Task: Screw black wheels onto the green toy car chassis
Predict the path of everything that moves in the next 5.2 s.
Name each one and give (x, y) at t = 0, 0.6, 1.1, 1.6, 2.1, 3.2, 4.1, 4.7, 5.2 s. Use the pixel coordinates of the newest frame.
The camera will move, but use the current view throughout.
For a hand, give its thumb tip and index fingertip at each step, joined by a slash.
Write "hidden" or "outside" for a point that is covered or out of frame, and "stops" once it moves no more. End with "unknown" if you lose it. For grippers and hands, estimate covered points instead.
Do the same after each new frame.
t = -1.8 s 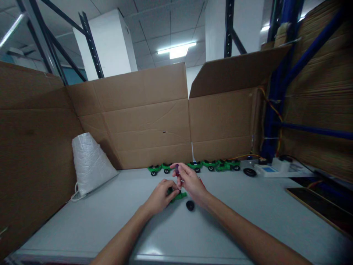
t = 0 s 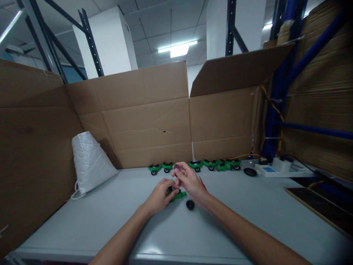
right hand: (176, 170)/(175, 168) (175, 170)/(177, 170) (179, 166)/(176, 170) (179, 166)/(178, 168) (179, 166)/(176, 173) (176, 170)/(179, 170) (174, 171)/(175, 171) (175, 172)/(181, 173) (179, 169)/(173, 165)

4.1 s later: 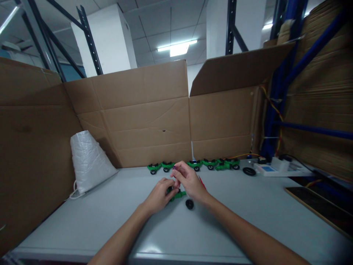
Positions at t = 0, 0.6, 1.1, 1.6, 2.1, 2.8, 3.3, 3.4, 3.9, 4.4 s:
right hand: (173, 171)/(174, 171) (174, 171)/(180, 172) (179, 168)/(173, 164) (178, 167)/(177, 164) (176, 169)/(180, 168) (177, 166)/(180, 169) (177, 166)/(177, 168) (179, 165)/(175, 166) (176, 168)/(177, 170) (179, 166)/(175, 166)

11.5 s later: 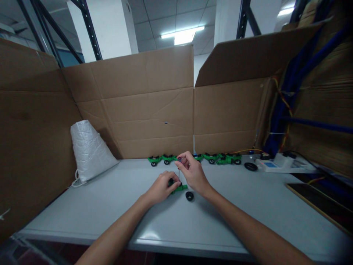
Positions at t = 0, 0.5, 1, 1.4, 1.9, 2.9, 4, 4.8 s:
right hand: (178, 162)/(179, 160) (177, 163)/(176, 161) (178, 162)/(176, 161) (180, 161)/(182, 163) (181, 162)/(175, 159) (179, 164)/(174, 160) (180, 161)/(175, 158) (179, 163)/(172, 156)

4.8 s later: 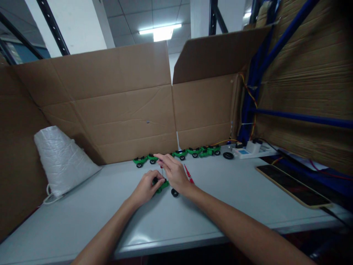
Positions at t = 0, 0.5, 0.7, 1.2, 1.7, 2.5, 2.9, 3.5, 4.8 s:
right hand: (162, 163)/(154, 157) (160, 162)/(161, 159) (160, 163)/(157, 159) (159, 162)/(161, 160) (158, 163)/(160, 163) (164, 161)/(159, 158) unknown

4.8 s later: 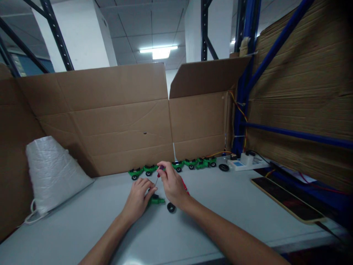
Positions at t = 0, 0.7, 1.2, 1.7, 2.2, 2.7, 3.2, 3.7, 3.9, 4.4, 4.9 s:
purple-handled screwdriver: (159, 175) (160, 173) (162, 171) (161, 170) (161, 171) (161, 172) (161, 175) (158, 174) (159, 174) (170, 170) (176, 170)
left hand: (157, 189)/(155, 192) (156, 188)/(154, 193) (150, 183)/(148, 193) (144, 178)/(145, 189) (145, 179)/(145, 189) (145, 179)/(145, 189) (144, 179)/(144, 188) (145, 180)/(144, 189) (145, 180)/(145, 188) (148, 182)/(147, 187) (152, 188)/(152, 190)
right hand: (162, 171)/(158, 166) (163, 170)/(163, 158) (165, 165)/(166, 162) (168, 164)/(165, 166) (167, 163)/(166, 164) (167, 164)/(165, 166) (166, 165)/(165, 173) (163, 172)/(159, 172) (163, 169)/(164, 174) (171, 159)/(174, 166) (173, 159)/(177, 167)

